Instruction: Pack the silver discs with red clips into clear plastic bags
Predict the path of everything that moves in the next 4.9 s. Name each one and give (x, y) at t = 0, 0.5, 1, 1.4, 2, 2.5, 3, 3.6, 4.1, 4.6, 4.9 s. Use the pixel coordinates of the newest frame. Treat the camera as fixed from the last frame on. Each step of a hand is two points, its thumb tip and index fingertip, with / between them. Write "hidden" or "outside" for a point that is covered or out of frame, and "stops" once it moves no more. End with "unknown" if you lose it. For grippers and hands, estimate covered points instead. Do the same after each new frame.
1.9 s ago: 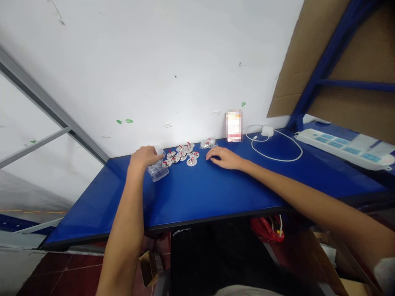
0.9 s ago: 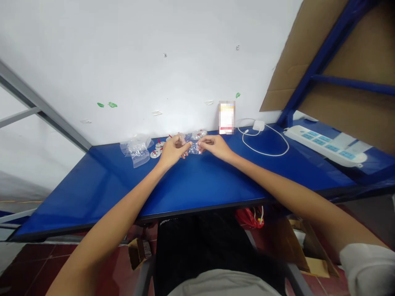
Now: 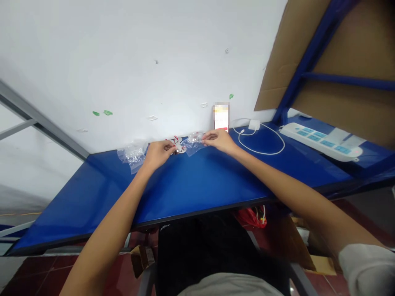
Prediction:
clear plastic bag: (194, 145) (187, 156) (185, 163) (185, 164) (187, 162) (193, 150) (193, 155) (192, 164) (185, 176) (190, 170) (190, 170)
silver disc with red clip: (179, 148) (191, 148) (188, 149) (189, 149) (191, 148) (193, 151) (195, 159) (197, 160) (197, 162) stops
silver disc with red clip: hidden hidden hidden hidden hidden hidden (181, 149) (180, 154) (176, 150) (187, 150) (189, 151)
left hand: (177, 148)/(175, 150) (192, 149)/(189, 145) (188, 149)/(192, 148) (186, 150)/(192, 149) (189, 150)/(193, 149) (184, 147)/(188, 146) (180, 146)/(183, 142) (180, 154)/(181, 157) (179, 148)/(178, 149) (188, 152)/(185, 150) (184, 145)/(189, 148)
right hand: (201, 143)/(202, 141) (193, 152)/(193, 146) (188, 157)/(189, 151) (191, 158)/(187, 151) (191, 150)/(188, 146) (196, 142)/(191, 138) (195, 148)/(190, 142) (194, 163)/(192, 165) (184, 183)/(185, 175) (186, 158)/(184, 148) (189, 159)/(182, 146)

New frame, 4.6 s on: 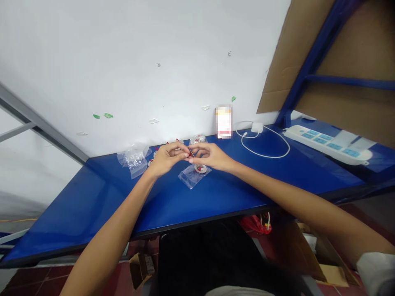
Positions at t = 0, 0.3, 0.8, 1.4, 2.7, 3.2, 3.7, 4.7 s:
clear plastic bag: (194, 174) (194, 174) (192, 174) (188, 174) (197, 170) (196, 171) (200, 168) (200, 160)
silver disc with red clip: (201, 169) (201, 169) (201, 168) hidden (203, 166) (201, 166) (204, 166) (204, 160)
silver disc with red clip: (190, 154) (193, 154) (178, 149) (170, 179) (189, 177) (190, 177) (194, 171) (195, 160)
left hand: (191, 155)/(188, 153) (187, 148)/(193, 151) (181, 150)/(180, 148) (171, 175)/(167, 178) (189, 176)/(185, 178) (185, 183)/(188, 183) (189, 176)/(191, 180) (197, 169)/(203, 156)
right hand: (189, 162)/(187, 151) (192, 162)/(185, 149) (187, 177)/(188, 163) (190, 178)/(190, 178) (200, 161)/(198, 161) (202, 162)/(195, 163) (209, 159)/(196, 160) (210, 159)/(197, 157)

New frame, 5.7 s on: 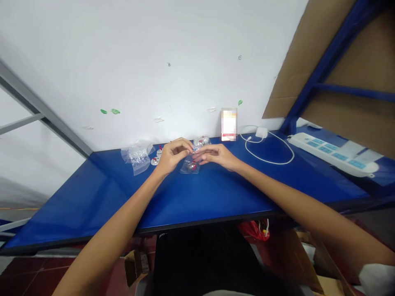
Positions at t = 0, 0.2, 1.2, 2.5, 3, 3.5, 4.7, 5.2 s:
clear plastic bag: (191, 164) (189, 163) (200, 157) stops
silver disc with red clip: (193, 166) (191, 167) (201, 160) stops
silver disc with red clip: (190, 165) (188, 165) (198, 158) stops
left hand: (192, 151)/(194, 154) (192, 151)/(193, 154) (191, 149)/(196, 147) (202, 154)/(200, 152) (196, 153)/(200, 152) (195, 151)/(198, 149) (197, 156)/(198, 153) (200, 158)/(201, 157)
right hand: (201, 159)/(195, 154) (199, 162)/(195, 158) (204, 148)/(202, 146) (201, 152)/(200, 152) (202, 152)/(198, 152) (200, 158)/(196, 154) (207, 152)/(199, 154) (206, 159)/(198, 161)

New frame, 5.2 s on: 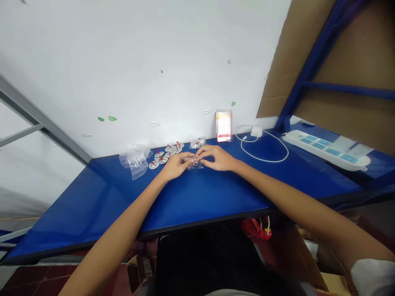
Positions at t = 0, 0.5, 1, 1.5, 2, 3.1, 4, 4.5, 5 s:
clear plastic bag: (196, 162) (199, 141) (202, 142) (197, 143) stops
silver disc with red clip: (197, 162) (201, 143) (202, 143) (199, 144) stops
silver disc with red clip: (194, 161) (196, 142) (196, 144) stops
clear plastic bag: hidden hidden hidden hidden hidden hidden (140, 161) (148, 160) (183, 161)
silver disc with red clip: hidden hidden hidden hidden (170, 155) (194, 151) (190, 164) (191, 167) (195, 165)
left hand: (195, 160)/(197, 158) (191, 138)/(191, 137) (201, 147)/(201, 140) (167, 145)/(169, 146) (173, 157)/(171, 157) (191, 152)/(194, 150) (136, 164)/(138, 153) (152, 153)/(152, 154) (178, 153)/(179, 151)
right hand: (201, 160)/(194, 163) (213, 145)/(206, 149) (213, 148)/(205, 152) (211, 152)/(203, 156) (209, 154)/(202, 158) (197, 156)/(196, 153) (198, 165)/(189, 165) (194, 165)/(187, 167) (199, 164)/(198, 165)

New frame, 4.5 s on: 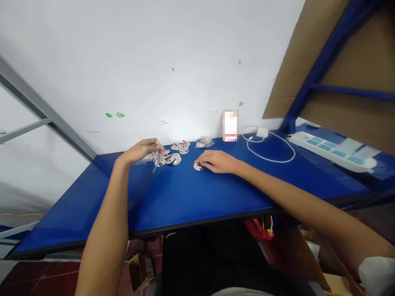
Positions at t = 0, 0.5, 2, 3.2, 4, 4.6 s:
clear plastic bag: (156, 158) (190, 160) (195, 163) (195, 160) (195, 161) (199, 161)
silver disc with red clip: (198, 165) (203, 163) (203, 156) (197, 161) (196, 160) (200, 163)
left hand: (161, 150)/(160, 152) (186, 152)/(186, 150) (203, 157)/(200, 157) (193, 163)/(193, 166) (194, 159)/(191, 162) (196, 152)/(194, 158)
right hand: (202, 164)/(195, 165) (206, 163)/(205, 163) (205, 158)/(203, 162) (205, 160)/(200, 161) (206, 161)/(203, 161) (210, 155)/(206, 158)

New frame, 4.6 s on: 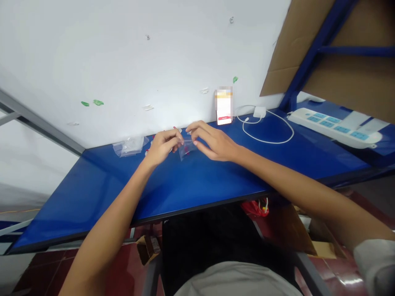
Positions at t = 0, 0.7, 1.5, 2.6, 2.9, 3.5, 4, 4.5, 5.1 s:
clear plastic bag: (187, 149) (198, 152) (203, 160) (202, 162) (202, 164) (204, 163) (206, 162) (205, 160) (202, 158)
silver disc with red clip: (188, 150) (200, 157) (205, 166) (204, 167) (206, 168) (208, 169) (211, 166) (211, 163) (207, 160)
silver disc with red clip: hidden (167, 146) (170, 140) (187, 147) (191, 152) (199, 157) (206, 163) (205, 161) (205, 159)
left hand: (183, 140)/(182, 145) (165, 151)/(171, 144) (172, 140)/(169, 140) (187, 143)/(187, 140) (189, 145)/(190, 143) (197, 150)/(195, 148) (202, 160)/(200, 155) (204, 159)/(196, 154) (196, 154)/(192, 150)
right hand: (198, 142)/(194, 144) (202, 142)/(195, 142) (192, 145)/(195, 149) (192, 148)/(187, 151) (192, 149)/(188, 153) (191, 149)/(187, 144) (191, 152)/(188, 149) stops

